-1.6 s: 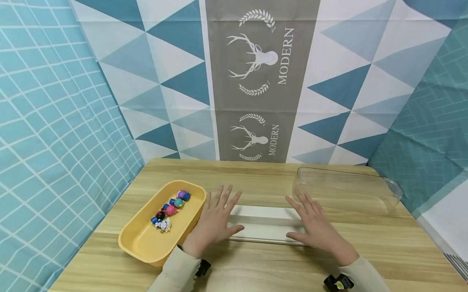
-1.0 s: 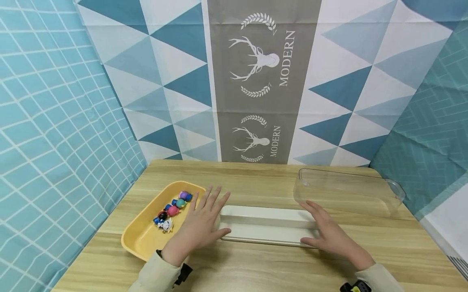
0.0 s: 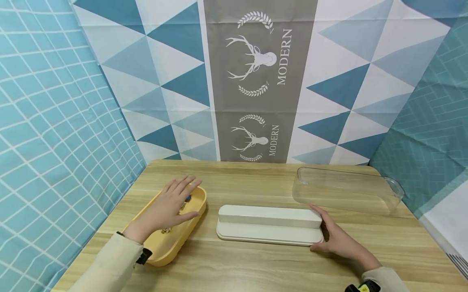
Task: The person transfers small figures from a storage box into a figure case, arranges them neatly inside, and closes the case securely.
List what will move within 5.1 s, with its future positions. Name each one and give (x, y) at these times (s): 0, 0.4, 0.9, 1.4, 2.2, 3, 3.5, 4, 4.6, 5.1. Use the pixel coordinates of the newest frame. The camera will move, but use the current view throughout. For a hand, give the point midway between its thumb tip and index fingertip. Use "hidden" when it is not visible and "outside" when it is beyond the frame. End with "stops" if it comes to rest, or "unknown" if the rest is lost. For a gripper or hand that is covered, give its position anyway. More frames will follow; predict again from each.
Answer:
small figure with purple hat: (187, 198) (187, 198) (187, 198) (187, 198) (185, 199) (183, 194) (179, 181) (185, 173) (198, 174) (215, 179)
left hand: (194, 198) (189, 196) (185, 197) (182, 199) (182, 200) (180, 195) (178, 183) (176, 172) (190, 176) (210, 185)

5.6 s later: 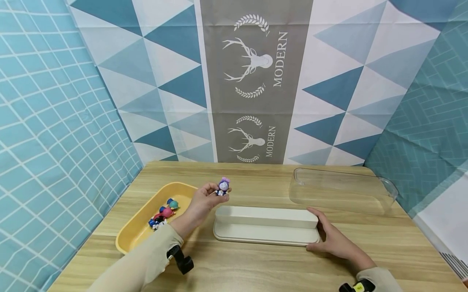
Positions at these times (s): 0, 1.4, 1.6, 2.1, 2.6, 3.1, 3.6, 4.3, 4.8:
small figure with purple hat: (223, 187) (249, 203) (254, 205) (265, 211) (277, 221) (289, 227) (297, 231) (299, 232) (301, 232)
left hand: (218, 196) (247, 204) (250, 207) (262, 214) (275, 225) (288, 230) (295, 234) (297, 235) (297, 230)

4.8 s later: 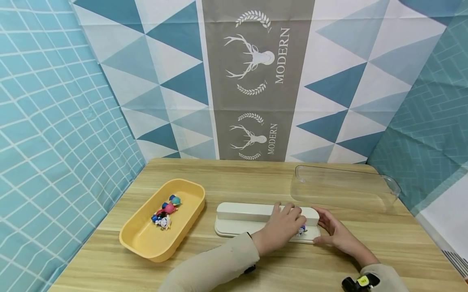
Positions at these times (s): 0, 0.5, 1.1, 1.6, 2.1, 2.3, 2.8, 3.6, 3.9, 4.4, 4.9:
left hand: (298, 227) (297, 223) (299, 227) (293, 228) (283, 228) (274, 227) (250, 223) (210, 204) (196, 196) (185, 194) (179, 195)

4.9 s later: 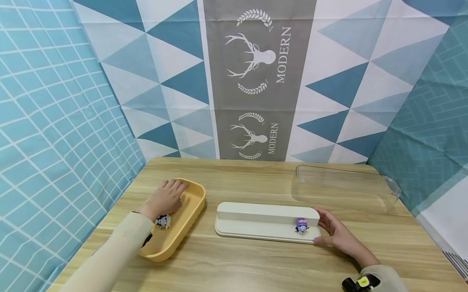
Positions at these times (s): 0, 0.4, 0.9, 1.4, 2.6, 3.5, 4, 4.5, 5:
small figure with teal hat: (175, 200) (175, 200) (180, 200) hidden (175, 198) (185, 184) (193, 183) (205, 184) (223, 191)
left hand: (179, 195) (176, 199) (174, 200) (172, 200) (169, 195) (175, 182) (184, 179) (196, 179) (215, 186)

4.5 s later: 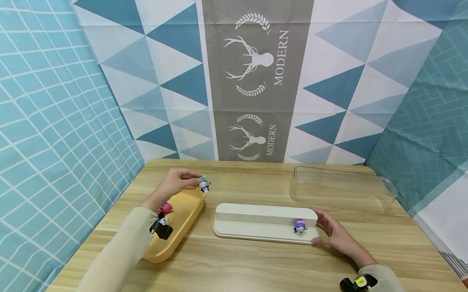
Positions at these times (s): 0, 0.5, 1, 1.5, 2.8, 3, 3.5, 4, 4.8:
small figure with teal hat: (203, 184) (221, 191) (237, 201) (250, 208) (273, 225) (276, 225) (280, 229) (281, 229) (283, 226)
left hand: (195, 180) (214, 187) (232, 197) (245, 204) (270, 222) (272, 223) (278, 228) stops

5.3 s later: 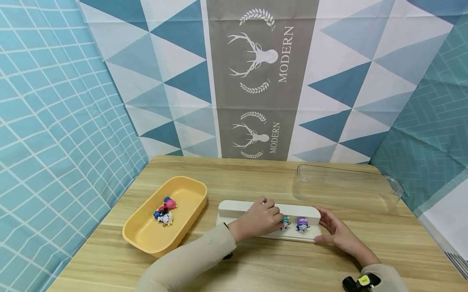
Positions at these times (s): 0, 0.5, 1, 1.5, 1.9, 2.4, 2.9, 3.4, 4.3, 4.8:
left hand: (279, 223) (273, 225) (260, 223) (240, 213) (224, 205) (207, 194) (193, 189) (180, 194) (174, 198) (172, 200)

